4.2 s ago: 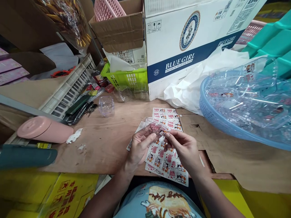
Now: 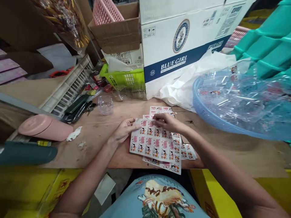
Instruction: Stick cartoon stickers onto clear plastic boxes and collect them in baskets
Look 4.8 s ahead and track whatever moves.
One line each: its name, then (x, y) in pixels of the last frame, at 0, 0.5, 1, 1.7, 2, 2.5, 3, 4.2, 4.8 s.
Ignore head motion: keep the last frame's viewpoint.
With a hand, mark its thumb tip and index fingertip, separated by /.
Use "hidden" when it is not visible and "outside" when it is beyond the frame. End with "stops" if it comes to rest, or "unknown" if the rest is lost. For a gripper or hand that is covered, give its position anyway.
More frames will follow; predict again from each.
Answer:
clear plastic box: (105, 104) (105, 104) (105, 104) (105, 104) (105, 104) (104, 103) (138, 123) (143, 128) (144, 127)
cartoon sticker sheet: (151, 139) (149, 137) (151, 137) (158, 129) stops
left hand: (143, 127)/(143, 122) (141, 123)/(146, 126) (146, 128)/(148, 128) (153, 113)/(164, 121) (161, 124)/(164, 124) (109, 110)/(107, 108) (124, 122)/(129, 129) (135, 121)/(141, 121) (135, 120)/(142, 121)
right hand: (152, 122)/(155, 126) (145, 126)/(145, 122) (147, 126)/(145, 127) (163, 120)/(160, 118) (169, 119)/(166, 112) (163, 122)/(166, 104) (136, 130)/(145, 96) (172, 148)/(155, 129) (166, 145)/(153, 129)

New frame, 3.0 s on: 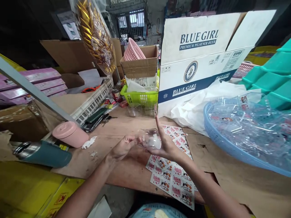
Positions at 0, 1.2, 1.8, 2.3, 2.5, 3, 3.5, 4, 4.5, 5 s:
clear plastic box: (150, 139) (154, 145) (155, 144) (155, 144) (156, 144) (156, 144) (156, 143) (272, 121) hidden hidden
clear plastic box: hidden (157, 131) (157, 131) (157, 131) (157, 131) (157, 131) (157, 131) (156, 130) (156, 128) (162, 124)
left hand: (139, 137)/(142, 144) (148, 137)/(154, 139) (148, 137)/(155, 138) (149, 136)/(155, 136) (148, 136)/(155, 137) (149, 136)/(154, 136) (155, 141)/(154, 140) (171, 142)/(168, 135) (156, 137)/(153, 126) (153, 140)/(151, 138)
right hand: (149, 146)/(160, 116) (186, 171)/(167, 148) (179, 167)/(165, 148) (177, 164)/(165, 148) (178, 164)/(165, 147) (175, 162)/(164, 147) (166, 162)/(170, 145) (259, 134)/outside (205, 131)/(204, 118) (166, 128)/(165, 117)

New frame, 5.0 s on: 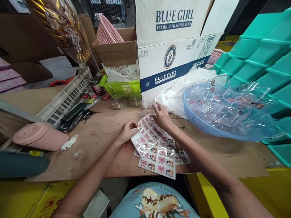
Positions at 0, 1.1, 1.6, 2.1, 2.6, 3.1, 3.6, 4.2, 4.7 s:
clear plastic box: (118, 103) (118, 103) (118, 103) (121, 104) (146, 119) (164, 112) (147, 124) (151, 133) (151, 133)
cartoon sticker sheet: (147, 134) (150, 131) (140, 127) stops
left hand: (140, 129)/(137, 128) (141, 130)/(140, 126) (152, 131)/(153, 126) (123, 106)/(116, 98) (132, 126)/(130, 119) (143, 128)/(136, 116) (147, 123)/(148, 120) (154, 135)/(154, 130) (154, 135)/(154, 131)
right hand: (150, 116)/(149, 106) (165, 118)/(163, 122) (165, 125)/(163, 129) (154, 137)/(157, 120) (152, 118)/(160, 102) (170, 114)/(184, 100) (164, 135)/(165, 118) (165, 146)/(159, 136) (164, 144)/(158, 137)

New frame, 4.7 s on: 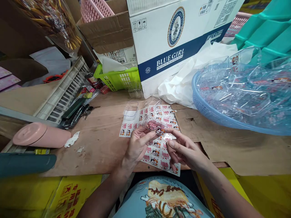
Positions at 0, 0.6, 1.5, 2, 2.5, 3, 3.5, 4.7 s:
clear plastic box: (155, 128) (154, 129) (149, 122) (234, 93) hidden hidden hidden hidden
cartoon sticker sheet: (140, 121) (140, 121) (140, 121) (140, 121) (128, 111) (127, 119) (140, 129) (151, 142)
left hand: (157, 133)/(156, 127) (151, 128)/(153, 127) (153, 127)/(154, 126) (161, 112)/(190, 119) (144, 115)/(142, 112) (149, 129)/(149, 121) (151, 142)/(153, 130) (151, 133)/(153, 131)
right hand: (169, 142)/(162, 133) (166, 141)/(161, 132) (164, 136)/(168, 123) (217, 114)/(280, 75) (193, 110)/(193, 97) (155, 127)/(155, 119) (148, 123)/(149, 121) (152, 127)/(150, 129)

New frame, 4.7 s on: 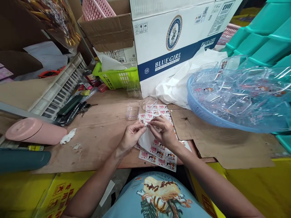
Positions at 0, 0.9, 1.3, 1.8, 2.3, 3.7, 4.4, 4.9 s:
clear plastic box: (133, 113) (133, 113) (133, 113) (133, 113) (132, 114) (149, 127) (149, 127) (169, 126)
cartoon sticker sheet: (148, 137) (150, 138) (154, 139) (155, 143) stops
left hand: (149, 130)/(150, 128) (149, 131)/(149, 127) (144, 132)/(143, 123) (149, 135)/(151, 122) (137, 115)/(136, 117) (152, 132)/(153, 127) (148, 126)/(152, 127) (167, 134)/(168, 133)
right hand: (149, 124)/(148, 126) (151, 124)/(152, 126) (168, 111)/(165, 114) (160, 122)/(158, 118) (162, 125)/(164, 112) (167, 145)/(157, 132) (161, 143)/(155, 133) (169, 133)/(174, 116)

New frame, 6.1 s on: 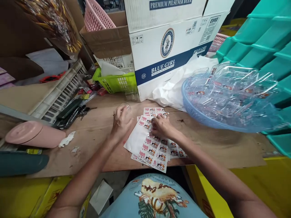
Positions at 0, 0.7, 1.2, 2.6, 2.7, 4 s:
clear plastic box: (126, 111) (123, 110) (123, 110) (137, 120) (140, 116) (143, 124)
left hand: (132, 118)/(127, 106) (144, 127)/(146, 127) (145, 128)/(148, 127) (138, 122)/(139, 110) (140, 125)/(140, 110) (147, 129)/(147, 123)
right hand: (151, 131)/(153, 124) (143, 126)/(143, 128) (146, 124)/(147, 125) (146, 124)/(158, 99) (147, 120)/(160, 97) (158, 135)/(150, 126)

